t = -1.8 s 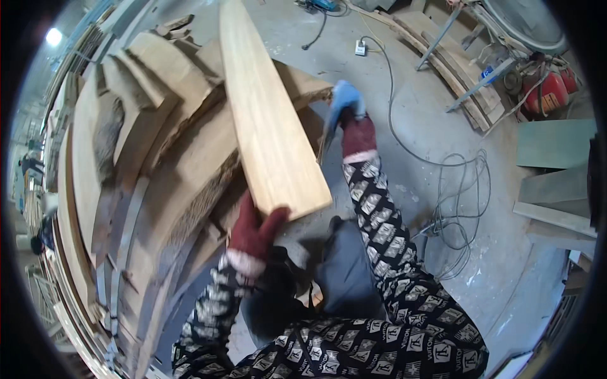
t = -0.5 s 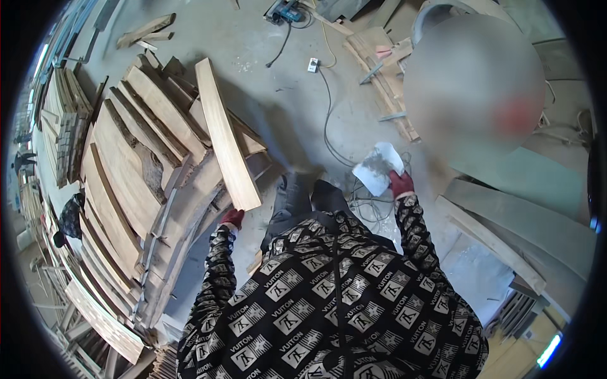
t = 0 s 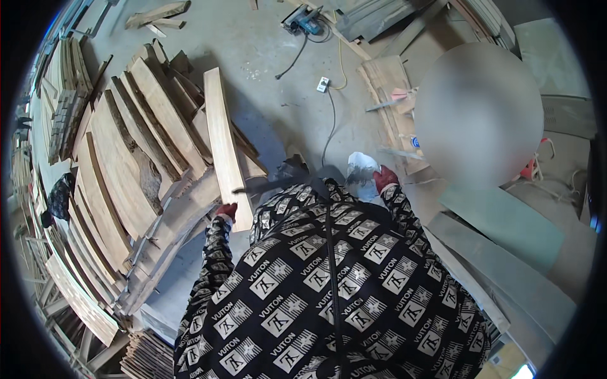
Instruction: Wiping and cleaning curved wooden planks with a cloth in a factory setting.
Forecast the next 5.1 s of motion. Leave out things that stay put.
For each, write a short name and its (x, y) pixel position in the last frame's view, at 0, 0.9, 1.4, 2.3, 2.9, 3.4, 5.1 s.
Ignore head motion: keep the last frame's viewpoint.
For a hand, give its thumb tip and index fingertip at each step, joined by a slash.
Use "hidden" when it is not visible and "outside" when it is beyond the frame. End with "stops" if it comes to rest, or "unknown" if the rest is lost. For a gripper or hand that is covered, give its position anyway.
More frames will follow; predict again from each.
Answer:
long pale wooden plank: (224, 147) (224, 138) (218, 136) (228, 142) stops
stained light blue cloth pad: (362, 175) (359, 110) (342, 47) (310, 47) (270, 103) (254, 133) (249, 229)
left hand: (235, 203)/(233, 209) (242, 167)/(236, 168) (255, 149)/(251, 155) (271, 166)/(271, 173) (313, 183)/(313, 192) (325, 184)/(320, 192) (283, 272)/(288, 270)
right hand: (374, 173)/(379, 168) (375, 107)/(378, 104) (354, 42)/(354, 43) (318, 38)/(316, 42) (279, 93)/(277, 96) (251, 124)/(251, 129) (253, 225)/(252, 226)

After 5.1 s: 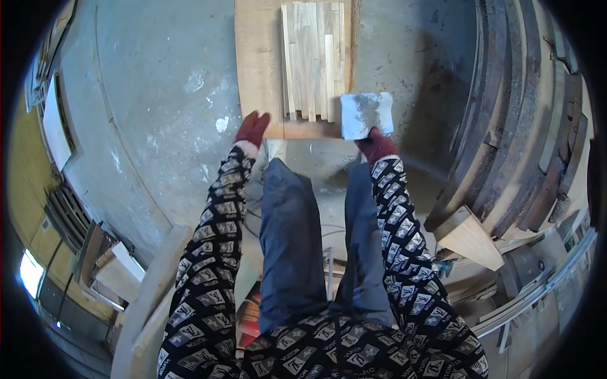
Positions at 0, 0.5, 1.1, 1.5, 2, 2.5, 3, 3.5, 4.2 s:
stained light blue cloth pad: (366, 115) (328, 71) (345, 127) (386, 159) (346, 159) (346, 181) (376, 170) (406, 166) (383, 166)
small panel of glued wood strips: (313, 62) (305, 50) (350, 100) (426, 92) (390, 71) stops
left hand: (267, 115)/(258, 113) (295, 83)/(290, 80) (325, 127)/(320, 111) (410, 92)/(410, 84) (314, 105)/(310, 88) (213, 156)/(206, 148) (217, 120)/(223, 117) (236, 111)/(237, 107) (220, 111)/(222, 103)
right hand: (370, 129)/(364, 121) (334, 91)/(337, 89) (346, 139)/(348, 131) (384, 172)/(384, 162) (351, 172)/(345, 166) (354, 191)/(348, 195) (382, 184)/(383, 185) (414, 180)/(413, 181) (372, 177)/(377, 173)

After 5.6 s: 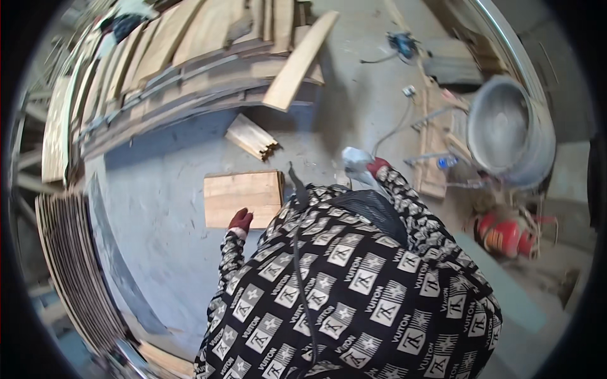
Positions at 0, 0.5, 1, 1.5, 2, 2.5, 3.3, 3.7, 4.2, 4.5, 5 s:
stained light blue cloth pad: (358, 163) (363, 149) (359, 148) (357, 149) (353, 146) (353, 157) (278, 182) (258, 173) (246, 174) (258, 161) (283, 181)
wide wooden board with bark edge: (242, 199) (242, 199) (242, 199) (242, 199) (242, 199) (242, 199) (242, 199) (242, 203) (243, 200) (251, 185) (252, 200)
left hand: (251, 211)/(247, 207) (279, 248)/(274, 247) (279, 238)/(275, 235) (278, 232)/(271, 231) (280, 241)/(274, 240) (291, 247)/(284, 247) (277, 237)/(271, 239) (275, 232)/(285, 236) (275, 235)/(263, 236) (283, 221)/(271, 218) (265, 242)/(264, 243)
right hand: (371, 166)/(373, 162) (373, 146)/(377, 144) (367, 145)/(370, 143) (368, 145)/(370, 142) (364, 142)/(366, 139) (361, 149)/(362, 147) (286, 173)/(289, 172) (262, 165)/(266, 162) (259, 170)/(262, 164) (268, 158)/(269, 152) (293, 178)/(296, 176)

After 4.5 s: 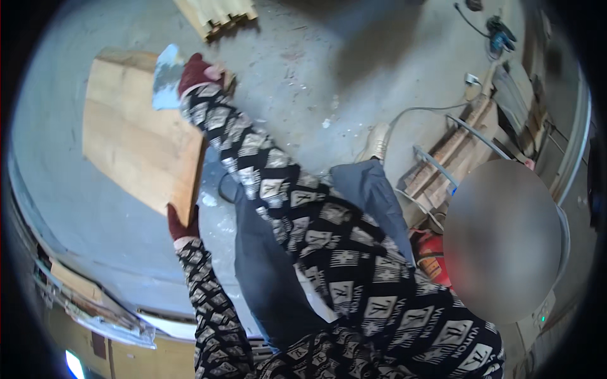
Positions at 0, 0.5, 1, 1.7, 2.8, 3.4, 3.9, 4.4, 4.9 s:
stained light blue cloth pad: (168, 77) (209, 137) (415, 175) (406, 121) (381, 147) (392, 127) (362, 145) (331, 150) (307, 127)
wide wooden board with bark edge: (142, 133) (138, 190) (393, 116) (401, 78) (367, 71) (385, 73) (399, 65) stops
left hand: (194, 208)/(174, 199) (173, 284)/(166, 269) (366, 169)/(354, 158) (349, 61)/(347, 67) (291, 38)/(291, 42) (347, 50)/(332, 51) (286, 125)/(274, 129) (247, 181)/(248, 178) (209, 184)/(216, 190)
right hand: (191, 74)/(198, 62) (232, 138)/(238, 133) (420, 165)/(417, 163) (415, 131)/(415, 130) (376, 145)/(376, 144) (398, 133)/(398, 137) (377, 146)/(376, 145) (340, 145)/(344, 142) (320, 127)/(316, 124)

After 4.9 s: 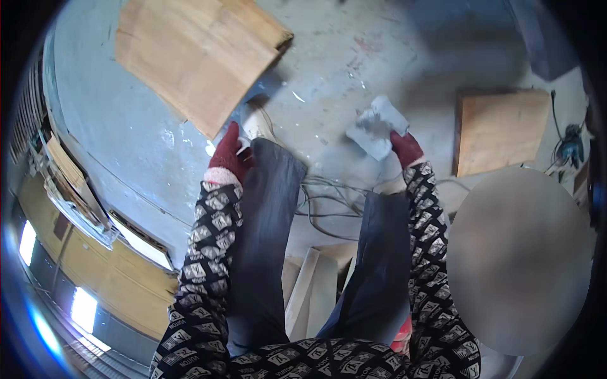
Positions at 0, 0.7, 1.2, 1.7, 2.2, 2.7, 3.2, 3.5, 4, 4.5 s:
stained light blue cloth pad: (377, 127) (249, 70) (415, 278) (487, 210) (456, 179) (411, 139) (243, 51) (311, 75) (388, 180) (452, 201)
wide orange-brown wooden board: (194, 59) (169, 100) (422, 295) (542, 200) (532, 176) stops
striped wooden board with crack: hidden hidden (186, 68) (186, 68) (186, 68) (186, 68) (174, 82) (170, 114) (287, 139) (481, 111)
left hand: (231, 125)/(239, 134) (176, 188)/(182, 171) (350, 356)/(343, 331) (523, 196)/(516, 178) (476, 127)/(474, 102) (210, 132)/(198, 140) (186, 108)/(191, 110) (199, 196)/(204, 170) (255, 193)/(263, 175) (435, 108)/(444, 118)
right hand: (390, 136)/(387, 129) (271, 64)/(289, 44) (423, 287)/(427, 274) (483, 215)/(483, 215) (455, 185)/(452, 179) (420, 147)/(415, 142) (266, 41)/(286, 25) (335, 75)/(339, 67) (393, 187)/(386, 182) (438, 203)/(439, 201)

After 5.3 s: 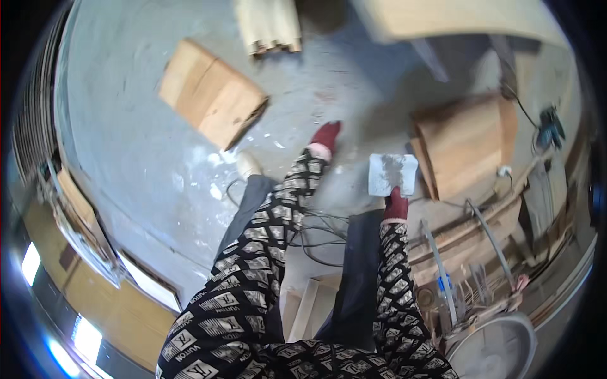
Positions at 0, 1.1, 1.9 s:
stained light blue cloth pad: (393, 175) (255, 140) (471, 207)
thick golden wooden board: (212, 94) (194, 138) (515, 182)
left hand: (335, 138)/(337, 122) (202, 187)/(205, 177) (498, 188)/(487, 162)
right hand: (400, 186)/(394, 181) (267, 140)/(276, 135) (466, 216)/(468, 210)

